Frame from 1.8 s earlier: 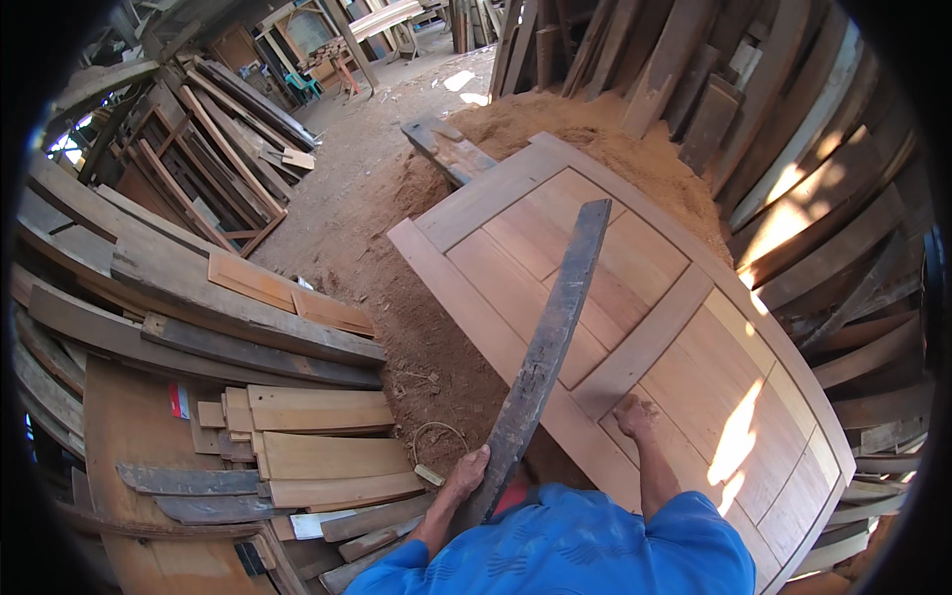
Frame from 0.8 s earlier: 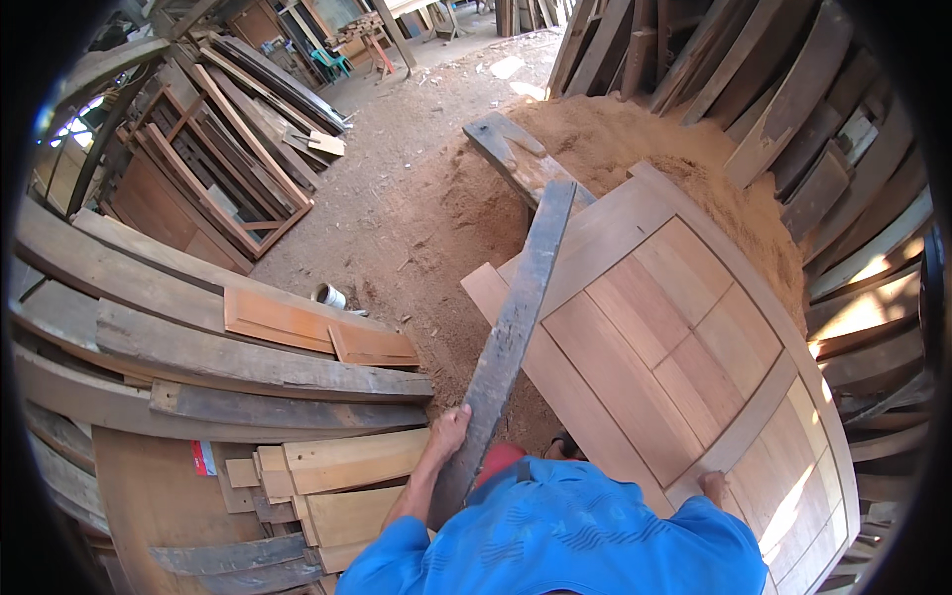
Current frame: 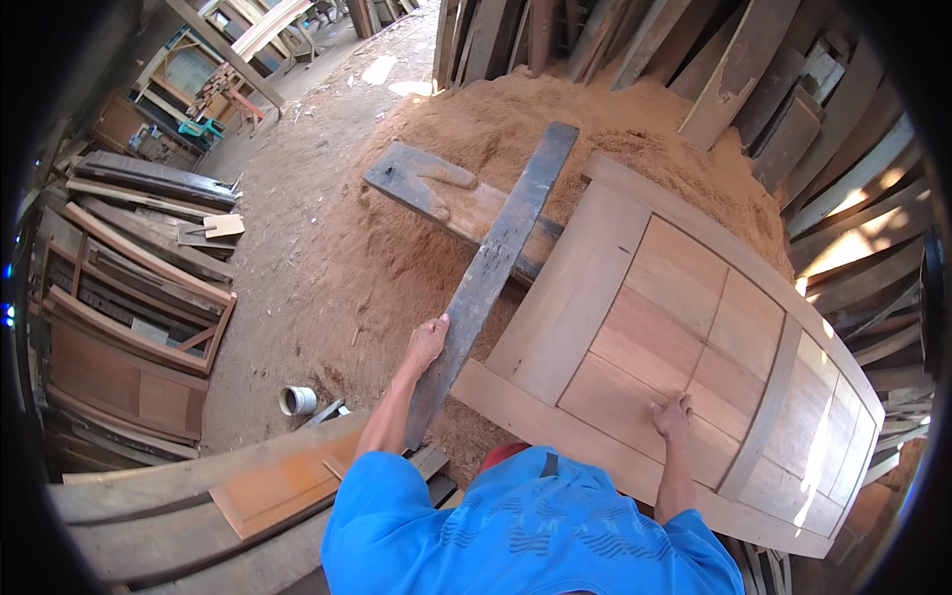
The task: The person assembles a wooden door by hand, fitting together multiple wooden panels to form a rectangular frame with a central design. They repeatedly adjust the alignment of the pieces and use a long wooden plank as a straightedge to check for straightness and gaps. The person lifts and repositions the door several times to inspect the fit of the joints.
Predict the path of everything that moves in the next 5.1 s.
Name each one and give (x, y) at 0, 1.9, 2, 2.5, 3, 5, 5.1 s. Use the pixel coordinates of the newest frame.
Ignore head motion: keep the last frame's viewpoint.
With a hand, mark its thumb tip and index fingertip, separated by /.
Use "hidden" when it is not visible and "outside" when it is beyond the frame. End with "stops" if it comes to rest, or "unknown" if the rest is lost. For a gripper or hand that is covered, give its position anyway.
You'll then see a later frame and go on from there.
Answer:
long dark grey wooden plank: (492, 263) (527, 164) (527, 165) (581, 162) (672, 232) stops
left hand: (446, 316)/(443, 331) (534, 267)/(516, 236) (535, 267)/(517, 236) (539, 269)/(519, 241) (539, 286)/(512, 289) (555, 298)/(530, 301) (545, 298)/(519, 299)
right hand: (654, 407)/(686, 394) (652, 416)/(686, 407) (652, 415)/(687, 406) (645, 411)/(671, 407) (675, 421)/(692, 426) (705, 528)/(692, 538) (706, 522)/(695, 534)

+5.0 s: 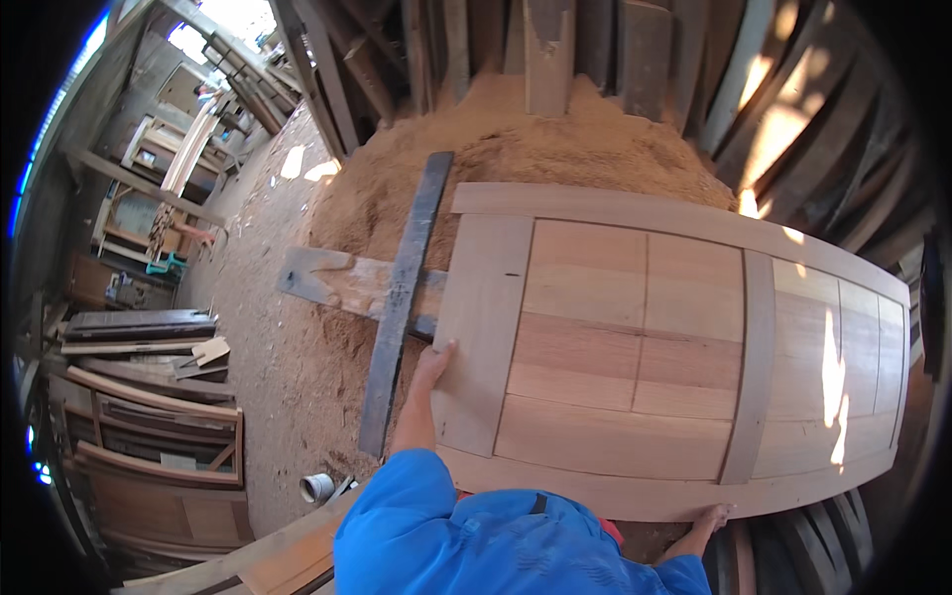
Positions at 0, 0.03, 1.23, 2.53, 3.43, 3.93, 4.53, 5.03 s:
long dark grey wooden plank: (399, 297) (399, 297) (368, 265) (382, 285) (395, 294) (399, 300) (403, 326) (403, 326)
left hand: (461, 343)/(448, 352) (453, 347)/(437, 354) (433, 322)/(402, 306) (437, 333)/(406, 310) (434, 346)/(399, 322) (434, 345)/(401, 323) (370, 468)/(370, 472) (447, 516)/(451, 519)
right hand: (731, 505)/(722, 518) (730, 499)/(724, 513) (663, 391)/(688, 394) (664, 389)/(688, 392) (664, 390)/(689, 393) (664, 389)/(689, 391) (665, 376)/(689, 377) (514, 425)/(531, 403)

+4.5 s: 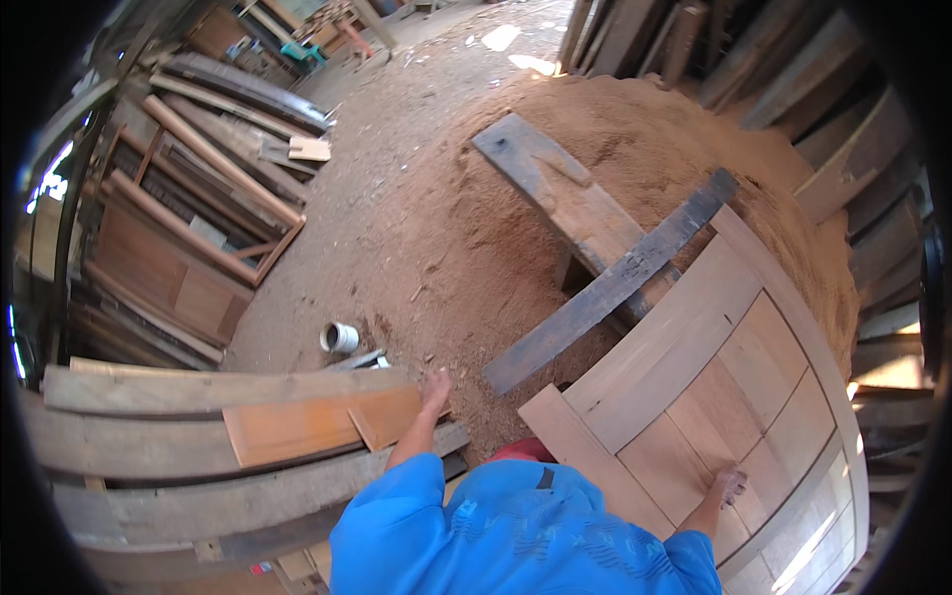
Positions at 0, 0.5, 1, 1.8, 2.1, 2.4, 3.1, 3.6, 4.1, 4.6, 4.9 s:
left hand: (449, 370)/(439, 370) (485, 457)/(483, 460) (563, 418)/(583, 395) (568, 432)/(597, 398) (568, 412)/(591, 382) (585, 421)/(579, 403) (670, 582)/(698, 573) (687, 566)/(725, 551) (693, 539)/(731, 548) stops
right hand: (736, 467)/(745, 481) (634, 430)/(656, 420) (628, 513)/(637, 522) (518, 516)/(516, 514) (531, 544)/(522, 540) (545, 574)/(538, 568) outside/(495, 593) outside outside outside outside

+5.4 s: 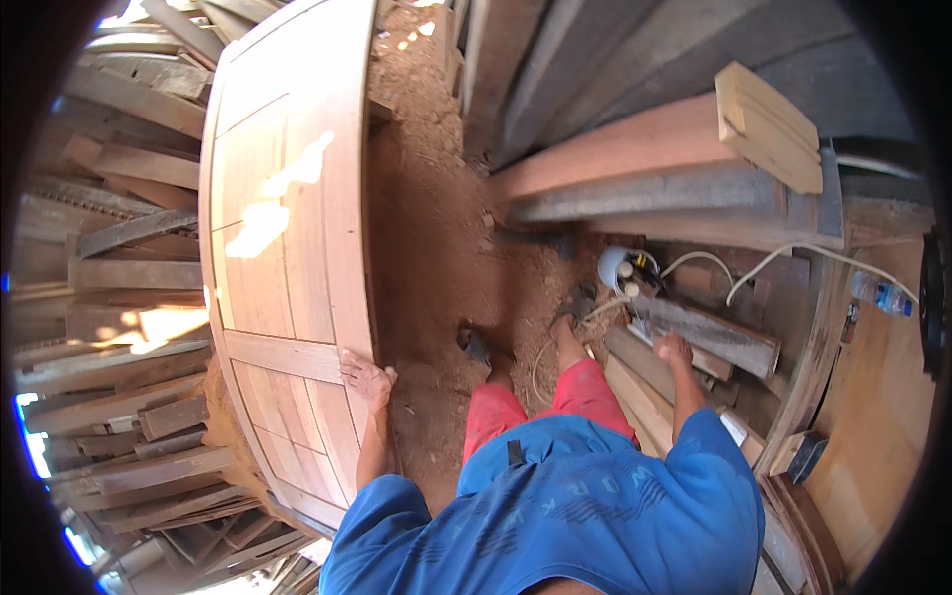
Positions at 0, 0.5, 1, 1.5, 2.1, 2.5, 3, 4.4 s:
wooden-handled hammer: (654, 330) (434, 322) (340, 408) (317, 474) (350, 507) (385, 524) (399, 548) (444, 545)
left hand: (388, 370)/(343, 353) (357, 334)/(353, 320) (307, 408)/(316, 413) (322, 458)/(320, 458) (350, 496)/(352, 496) (389, 543)/(392, 537) (395, 565)/(388, 551) (518, 572)/(523, 570)
right hand: (657, 336)/(667, 339) (487, 355)/(496, 357) (402, 394)/(410, 387) (357, 327)/(360, 314) (352, 387)/(355, 375) (379, 495)/(375, 481) (404, 526)/(400, 522) (450, 541)/(447, 535)

